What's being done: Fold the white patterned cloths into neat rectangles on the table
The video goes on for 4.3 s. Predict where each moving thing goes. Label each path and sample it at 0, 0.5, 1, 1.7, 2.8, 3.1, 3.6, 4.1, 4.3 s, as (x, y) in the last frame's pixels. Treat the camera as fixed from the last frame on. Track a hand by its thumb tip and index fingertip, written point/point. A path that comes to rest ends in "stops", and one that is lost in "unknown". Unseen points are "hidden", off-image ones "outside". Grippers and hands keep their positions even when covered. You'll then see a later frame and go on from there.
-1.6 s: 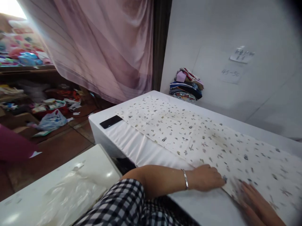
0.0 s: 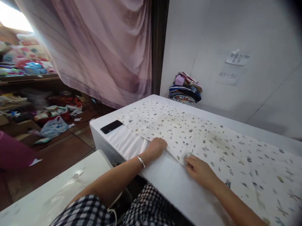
white patterned cloth: (194, 134) (195, 135) (190, 132) (184, 129) (182, 127) (183, 128) (182, 126) (179, 126) (179, 126)
left hand: (163, 146)/(165, 148) (162, 147)/(166, 149) (163, 150)/(166, 151) (166, 150)/(165, 151) (156, 142)/(156, 143) (147, 136)/(148, 137) (130, 130)/(133, 130) (113, 116)/(113, 119) (115, 117)/(113, 119)
right hand: (188, 164)/(183, 165) (175, 134)/(175, 131) (173, 122)/(174, 121) (175, 114)/(177, 113) (154, 131)/(152, 132) (159, 147)/(156, 141) (158, 147)/(152, 144) (154, 146)/(149, 143) (154, 146)/(148, 143)

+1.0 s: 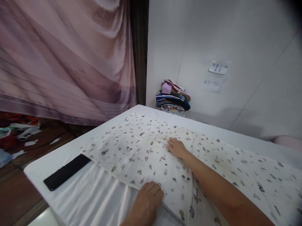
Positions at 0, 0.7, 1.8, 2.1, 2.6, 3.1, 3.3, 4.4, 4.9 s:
white patterned cloth: (191, 160) (182, 154) (182, 159) (183, 160) (181, 157) (176, 154) (175, 154) (178, 152) (188, 162)
left hand: (158, 200)/(162, 201) (163, 198)/(162, 199) (146, 189)/(147, 189) (132, 178)/(134, 180) (104, 170)/(110, 169) (77, 150)/(78, 152) (81, 148)/(78, 152) (82, 151)/(78, 153) (76, 148)/(76, 148)
right hand: (167, 145)/(167, 142) (167, 132)/(169, 128) (143, 169)/(139, 169) (151, 197)/(146, 186) (151, 198)/(141, 190) (144, 196)/(135, 189) (143, 196)/(134, 190) stops

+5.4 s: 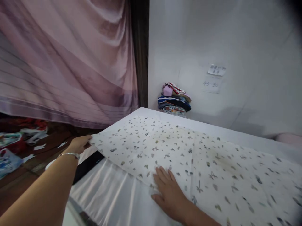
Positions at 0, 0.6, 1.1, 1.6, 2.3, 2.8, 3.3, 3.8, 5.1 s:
white patterned cloth: (193, 160) (228, 178) (233, 180) (231, 176) (243, 183) (266, 197) (262, 193) (254, 190) (269, 197)
left hand: (93, 134)/(96, 135) (201, 151)/(205, 148) (231, 207)/(237, 202) (188, 186)/(192, 177) (180, 183)/(186, 177) (196, 195)/(202, 193) (207, 202)/(207, 195) (201, 199)/(199, 193) outside
right hand: (153, 197)/(152, 176) (221, 166)/(211, 162) (238, 191)/(232, 192) (226, 187)/(221, 181) unknown

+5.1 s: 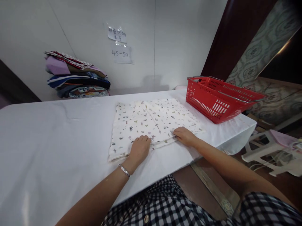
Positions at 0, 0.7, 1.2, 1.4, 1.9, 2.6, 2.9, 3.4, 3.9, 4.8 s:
white patterned cloth: (153, 123) (153, 124) (152, 124) (152, 124) (153, 123) (154, 123) (154, 124) (153, 125) (154, 125) (159, 125)
left hand: (146, 144)/(149, 144) (151, 149)/(153, 145) (150, 149)/(153, 144) (148, 148)/(152, 144) (147, 148)/(151, 146) (147, 148)/(149, 148) (148, 148)/(151, 149) (147, 149)/(151, 150) (148, 149)/(151, 148) (114, 166)/(113, 157)
right hand: (177, 136)/(172, 135) (180, 141)/(174, 139) (180, 138)/(175, 136) (180, 138)/(175, 136) (179, 138)/(175, 138) (180, 139)/(175, 138) (179, 138)/(175, 137) (181, 140)/(177, 138) (174, 142)/(171, 141) (158, 147)/(154, 145)

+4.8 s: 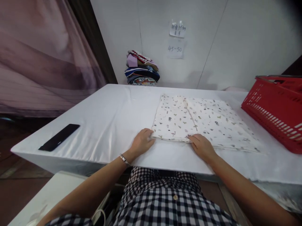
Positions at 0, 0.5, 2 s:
white patterned cloth: (201, 121) (200, 120) (194, 122)
left hand: (153, 139)/(154, 132) (152, 135)/(155, 130) (165, 134)/(164, 126)

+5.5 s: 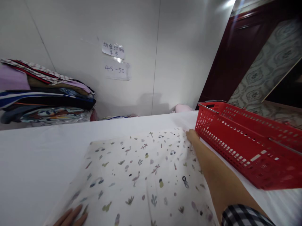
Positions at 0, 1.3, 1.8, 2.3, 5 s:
white patterned cloth: (144, 179) (143, 203) (143, 203) (141, 198) (143, 189)

